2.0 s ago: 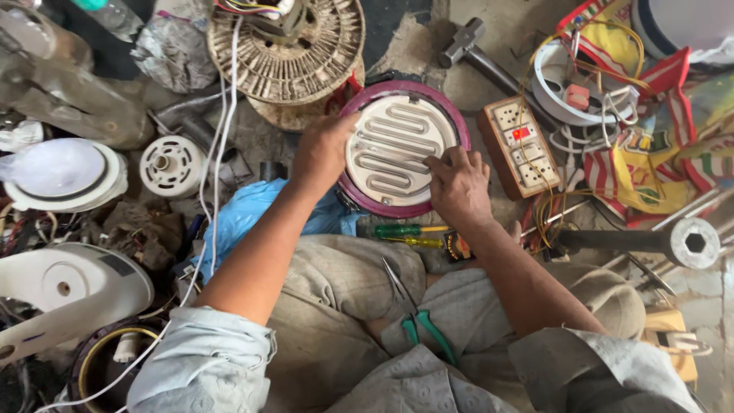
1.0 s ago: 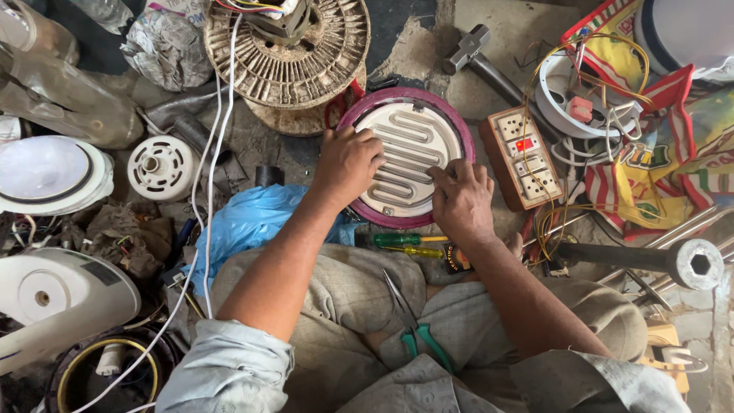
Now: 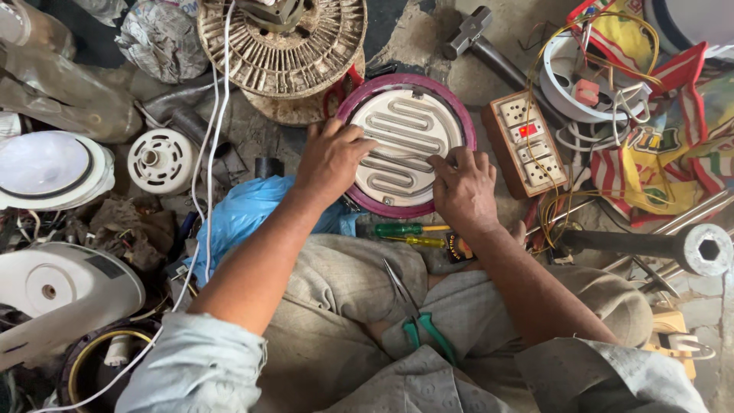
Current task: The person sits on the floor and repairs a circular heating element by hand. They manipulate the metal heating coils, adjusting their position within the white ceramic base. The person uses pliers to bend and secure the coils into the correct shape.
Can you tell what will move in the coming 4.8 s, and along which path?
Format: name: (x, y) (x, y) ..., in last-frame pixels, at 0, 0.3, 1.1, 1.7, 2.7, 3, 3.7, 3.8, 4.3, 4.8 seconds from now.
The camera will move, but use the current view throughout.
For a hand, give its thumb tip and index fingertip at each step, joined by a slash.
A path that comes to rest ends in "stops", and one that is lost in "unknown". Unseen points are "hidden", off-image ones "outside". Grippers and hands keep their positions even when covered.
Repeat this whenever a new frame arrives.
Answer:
short piece of metal heating coil: (401, 153) (399, 161) (391, 158) (404, 150) (366, 144) (369, 141) (394, 146) (393, 148) (402, 139) (382, 110)
left hand: (360, 154)/(371, 144) (369, 176)/(368, 158) (354, 150)/(357, 142) (388, 141)/(384, 137) (359, 141)/(354, 140) (360, 141)/(355, 139) (381, 144)/(380, 138) (380, 142)/(379, 135) (390, 120)/(397, 121) (386, 116)/(388, 123)
right hand: (438, 176)/(428, 160) (439, 179)/(429, 161) (425, 182)/(422, 168) (424, 181)/(418, 162) (465, 159)/(466, 137) (427, 166)/(427, 148) (404, 153)/(408, 146) (404, 156)/(406, 148) (411, 152)/(412, 140) (457, 255)/(459, 243)

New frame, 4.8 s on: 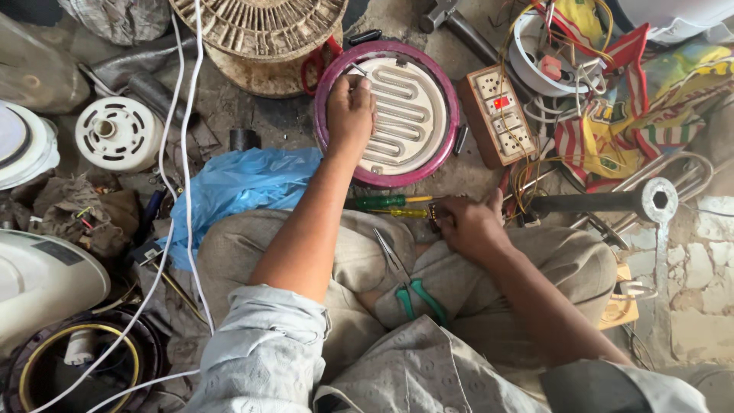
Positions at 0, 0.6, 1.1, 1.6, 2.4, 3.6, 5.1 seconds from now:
green-handled needle-nose pliers: (407, 281) (419, 282) (430, 187) (429, 122) (427, 114) (406, 234) (406, 234)
short piece of metal heating coil: (362, 73) (367, 72) (382, 73) (387, 80) (389, 95) (372, 80) (411, 126)
left hand: (367, 80)/(368, 88) (371, 86)/(374, 80) (375, 85)/(385, 87) (381, 94)/(388, 95) (387, 98)/(392, 92) (376, 82)/(380, 74) (377, 132)/(383, 124)
right hand: (438, 216)/(439, 205) (416, 299)/(419, 252) (437, 216)/(443, 182) (447, 159)/(438, 134) (431, 131)/(431, 115) (457, 146)/(458, 132) (435, 110)/(436, 109)

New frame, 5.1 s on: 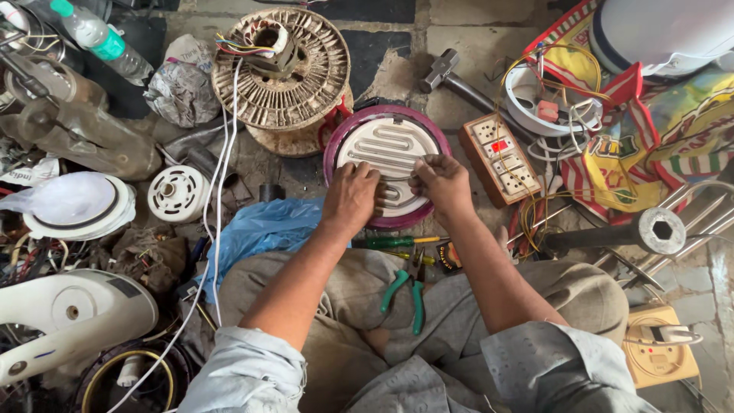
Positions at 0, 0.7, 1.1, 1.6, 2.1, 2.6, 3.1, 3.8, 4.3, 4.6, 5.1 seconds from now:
short piece of metal heating coil: (398, 178) (429, 161) (414, 164) (421, 165) (426, 164) (428, 168) (423, 173) (428, 175) (435, 170) (414, 178) (408, 185)
left hand: (367, 185)/(372, 178) (387, 175)/(388, 175) (389, 174)/(389, 169) (398, 176)/(394, 172) (406, 178)/(398, 175) (408, 181)/(403, 179) (407, 184)/(402, 180) (408, 182)/(404, 179) (410, 185)/(408, 180) (410, 185)/(408, 181) (410, 188)/(402, 182)
right hand: (418, 162)/(421, 161) (412, 158)/(425, 160) (406, 161)/(415, 161) (424, 159)/(422, 163) (416, 165)/(421, 162) (416, 168)/(422, 165) (409, 173)/(415, 170) (414, 180)/(416, 176) (430, 168)/(435, 163) (427, 176)/(423, 145) (411, 183)/(414, 176)

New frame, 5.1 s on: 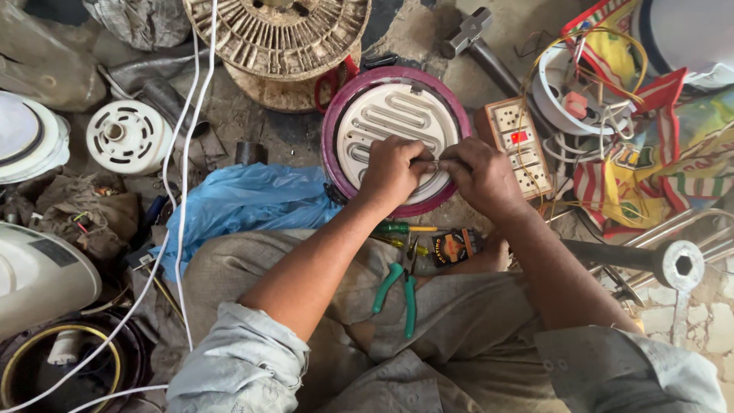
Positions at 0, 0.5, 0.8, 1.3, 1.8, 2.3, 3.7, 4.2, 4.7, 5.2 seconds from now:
short piece of metal heating coil: (436, 164) (434, 162) (437, 161) (445, 162) (448, 162) (458, 160) (446, 153) (442, 143) (446, 138) (429, 126)
wooden socket box with red light: (517, 149) (517, 149) (517, 149) (517, 149) (517, 149) (517, 149) (512, 130) (505, 139) stops
left hand: (436, 168)/(428, 159) (438, 168)/(430, 161) (437, 167)/(429, 161) (435, 170)/(432, 161) (435, 165)/(431, 160) (438, 168)/(438, 159) (426, 155)/(426, 149) (424, 147)/(420, 140) (440, 143)/(437, 135) (443, 133)/(441, 122)
right hand: (442, 164)/(446, 156) (437, 164)/(442, 158) (442, 166)/(443, 157) (450, 169)/(450, 160) (455, 171)/(457, 156) (460, 168)/(463, 156) (481, 149)/(525, 128) (502, 136)/(502, 113) (510, 107)/(523, 105) (474, 140)/(479, 135)

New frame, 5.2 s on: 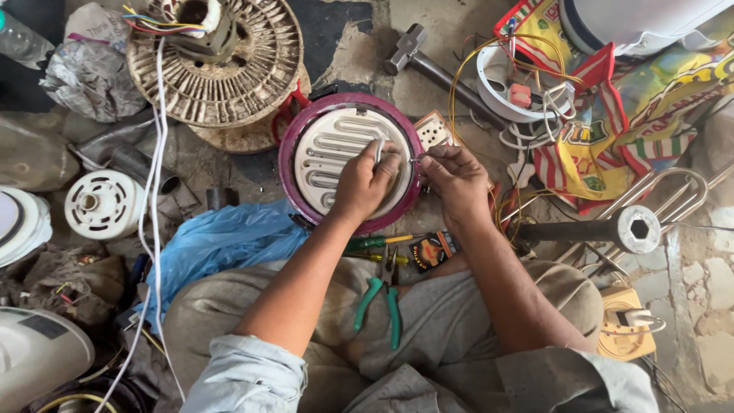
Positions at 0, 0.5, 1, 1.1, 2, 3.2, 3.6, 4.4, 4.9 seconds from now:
left hand: (397, 158)/(394, 148) (404, 166)/(399, 155) (405, 169)/(397, 158) (405, 171)/(398, 159) (406, 173)/(398, 160) (401, 167)/(397, 158) stops
right hand: (429, 159)/(434, 152) (414, 159)/(415, 150) (412, 160)/(411, 172) (411, 155)/(410, 176) (410, 159)/(414, 172) (410, 162)/(414, 159) (409, 165)/(413, 163) (418, 157)/(409, 179) (412, 157)/(409, 178)

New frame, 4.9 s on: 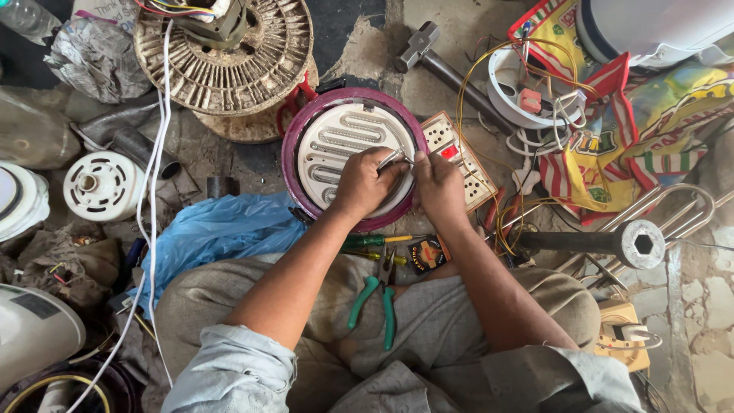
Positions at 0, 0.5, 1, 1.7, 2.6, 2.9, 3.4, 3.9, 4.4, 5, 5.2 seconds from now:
green-handled needle-nose pliers: (382, 279) (382, 279) (382, 279) (382, 279) (382, 279) (380, 282) (387, 276) (461, 281) (482, 207) (481, 208) (480, 214)
left hand: (405, 165)/(403, 155) (403, 164)/(401, 156) (401, 164)/(400, 156) (405, 168)/(404, 160) (406, 163)/(400, 156) (415, 168)/(405, 162) (421, 169)/(410, 161) (424, 170)/(411, 154) stops
right hand: (418, 155)/(414, 176) (414, 164)/(411, 166) (416, 160)/(415, 168) (418, 153)/(413, 173) (428, 200)/(433, 201) (351, 316)/(394, 271) (363, 295)/(397, 294) (455, 343)/(446, 318) (487, 247)/(491, 218) (491, 244)/(495, 219) (493, 252)/(492, 228)

